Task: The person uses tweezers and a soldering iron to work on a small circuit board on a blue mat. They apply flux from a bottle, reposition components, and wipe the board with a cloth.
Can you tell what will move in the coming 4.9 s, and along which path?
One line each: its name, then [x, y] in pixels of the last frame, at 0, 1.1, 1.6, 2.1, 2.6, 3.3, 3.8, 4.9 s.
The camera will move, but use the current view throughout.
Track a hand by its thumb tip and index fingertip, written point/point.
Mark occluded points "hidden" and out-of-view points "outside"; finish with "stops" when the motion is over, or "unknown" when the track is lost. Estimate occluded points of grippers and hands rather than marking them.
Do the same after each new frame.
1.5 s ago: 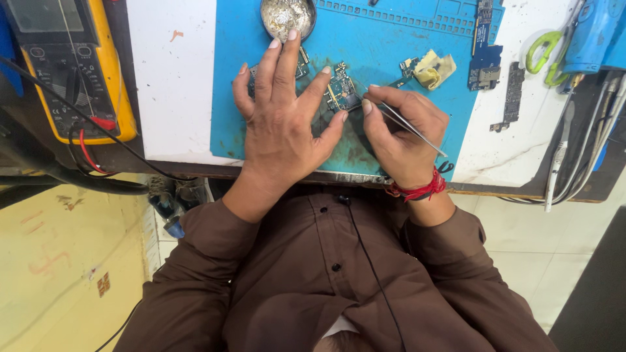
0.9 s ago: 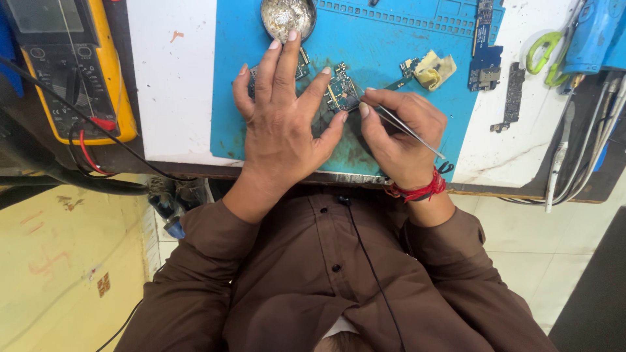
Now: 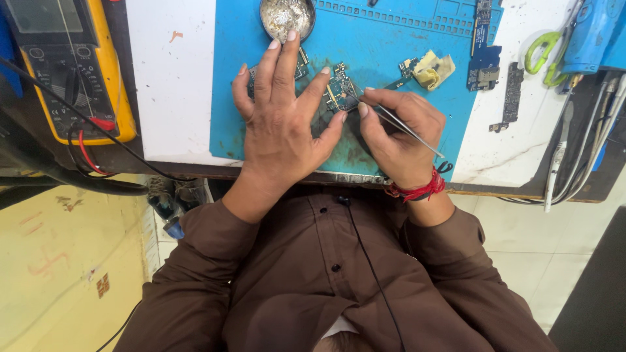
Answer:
metal tweezers: [399, 122] [398, 122] [404, 122] [406, 114] [403, 135] [392, 135] stops
L-shaped circuit board: [340, 91] [340, 91] [340, 91] [347, 99] [350, 94] stops
green rectangular phone circuit board: [275, 73] [275, 73] [275, 73] [263, 75] stops
left hand: [343, 115]/[324, 75] [342, 115]/[324, 75] [347, 117]/[321, 82] [345, 120]/[335, 82] [348, 121]/[329, 92] stops
right hand: [364, 105]/[369, 91] [365, 103]/[372, 89] [370, 100]/[381, 84] [380, 97]/[390, 79] [376, 119]/[384, 102] [368, 117]/[375, 102] stops

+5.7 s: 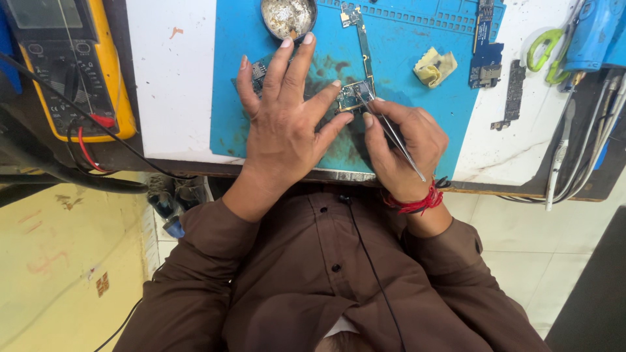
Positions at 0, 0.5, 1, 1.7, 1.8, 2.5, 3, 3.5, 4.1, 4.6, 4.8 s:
metal tweezers: [392, 136] [393, 137] [393, 138] [419, 132] [425, 133] [422, 130] [425, 129] [411, 123] [398, 133] stops
L-shaped circuit board: [354, 95] [354, 95] [355, 96] [372, 93] [373, 96] [377, 93] [360, 80] [354, 85] stops
green rectangular phone circuit board: [260, 74] [260, 74] [260, 74] [260, 74] [260, 74] [261, 75] [245, 64] [230, 58] stops
right hand: [369, 116]/[376, 103] [369, 117]/[376, 104] [370, 118]/[375, 106] [399, 117]/[409, 99] [405, 118]/[417, 99] [404, 117]/[416, 99] [408, 116]/[419, 96] [389, 114]/[398, 96] [372, 113]/[379, 100] stops

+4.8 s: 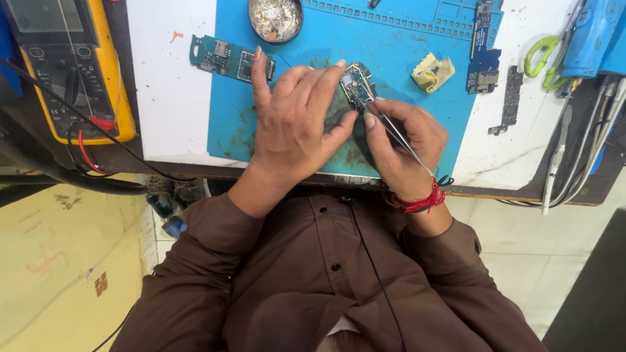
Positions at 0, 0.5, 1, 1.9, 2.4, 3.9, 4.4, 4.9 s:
metal tweezers: [398, 135] [398, 134] [400, 134] [400, 134] [409, 133] [436, 175] [399, 164] [385, 145]
small yellow cloth: [432, 73] [432, 73] [432, 73] [432, 73] [432, 73] [360, 137] [345, 117] [351, 105]
left hand: [354, 114]/[340, 63] [355, 114]/[341, 63] [355, 114]/[342, 64] [355, 113]/[340, 63] [354, 113]/[340, 64] [360, 143]/[370, 128] [357, 123]/[355, 107] [354, 118]/[352, 100]
right hand: [371, 115]/[379, 102] [372, 117]/[379, 104] [375, 117]/[379, 104] [374, 116]/[380, 104] [388, 114]/[393, 100] [394, 174]/[406, 148] [380, 145]/[381, 137] [374, 131]/[367, 117]

